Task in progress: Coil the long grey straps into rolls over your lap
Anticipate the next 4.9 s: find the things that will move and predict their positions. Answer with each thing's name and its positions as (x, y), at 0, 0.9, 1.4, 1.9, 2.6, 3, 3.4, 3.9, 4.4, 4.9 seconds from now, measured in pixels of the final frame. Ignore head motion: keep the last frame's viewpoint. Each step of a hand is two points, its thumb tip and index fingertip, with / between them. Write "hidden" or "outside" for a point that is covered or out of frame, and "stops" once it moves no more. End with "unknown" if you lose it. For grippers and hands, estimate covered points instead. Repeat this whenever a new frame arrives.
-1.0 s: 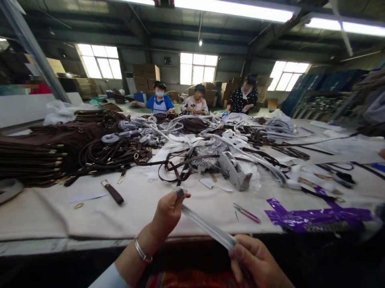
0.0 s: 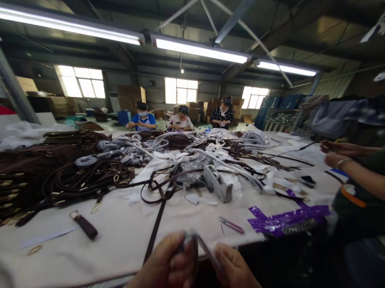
long grey sleeved strap: (199, 239) (206, 234) (189, 233) (181, 244) (189, 259) (176, 202) (185, 229) (194, 254) (187, 255) (191, 256)
left hand: (182, 224)/(187, 244) (189, 248)/(185, 249) (179, 226)/(183, 244) (156, 197)/(161, 200) (180, 250)/outside (151, 184)/(160, 191) (184, 220)/(181, 222) (194, 271)/(187, 273) (175, 235)/(190, 259) (180, 232)/(193, 250)
right hand: (215, 251)/(208, 260) (251, 237)/(244, 240) (222, 254)/(223, 264) outside (212, 251)/(213, 276) (200, 264)/(196, 264) (209, 261)/outside (219, 258)/(215, 249) (205, 261)/(191, 260) (200, 252)/(194, 257)

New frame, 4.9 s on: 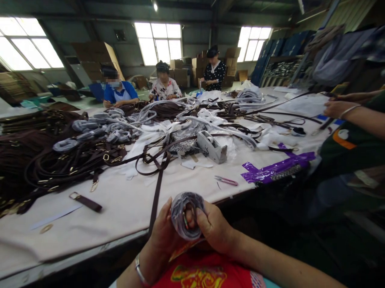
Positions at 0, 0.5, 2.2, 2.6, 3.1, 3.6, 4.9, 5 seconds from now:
long grey sleeved strap: (187, 215) (195, 236) (189, 230) (181, 211) (181, 212) (181, 213) (189, 222) (190, 228)
left hand: (173, 198)/(188, 210) (205, 237)/(203, 245) unknown
right hand: (196, 210)/(190, 214) (200, 247)/(205, 238) (190, 220)/(191, 216) (196, 160)/(196, 162) (201, 158)/(203, 158) (200, 179)/(200, 181) (196, 225)/(194, 232) (197, 231)/(196, 237)

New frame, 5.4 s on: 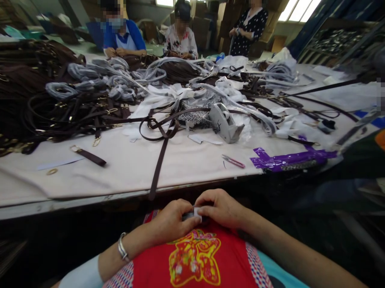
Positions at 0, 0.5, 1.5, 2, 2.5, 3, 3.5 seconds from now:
long grey sleeved strap: (191, 215) (192, 216) hidden hidden (200, 184) (191, 163) (184, 161)
small white paper strip: (197, 214) (196, 216) hidden hidden (196, 188) (194, 169) (194, 172)
left hand: (201, 219)/(198, 222) (197, 221)/(194, 229) unknown
right hand: (199, 212)/(195, 210) (199, 215)/(204, 221) (251, 111)/(247, 118) (240, 120)/(240, 123) (238, 132)/(239, 135) (197, 170)/(200, 181) (192, 171)/(199, 181)

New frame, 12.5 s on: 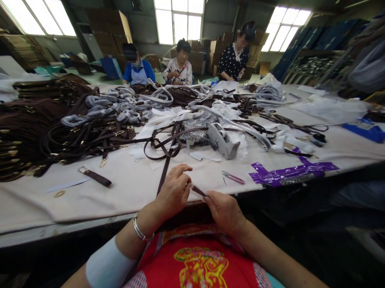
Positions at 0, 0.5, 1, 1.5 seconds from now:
long grey sleeved strap: (199, 192) (202, 198) (207, 206) (213, 217)
left hand: (191, 185)/(194, 188) (195, 185)/(194, 188) (206, 211)/(198, 220) (208, 230)/(203, 240)
right hand: (206, 197)/(207, 204) (211, 198)/(220, 211) (213, 203)/(213, 208) (213, 201)/(212, 204)

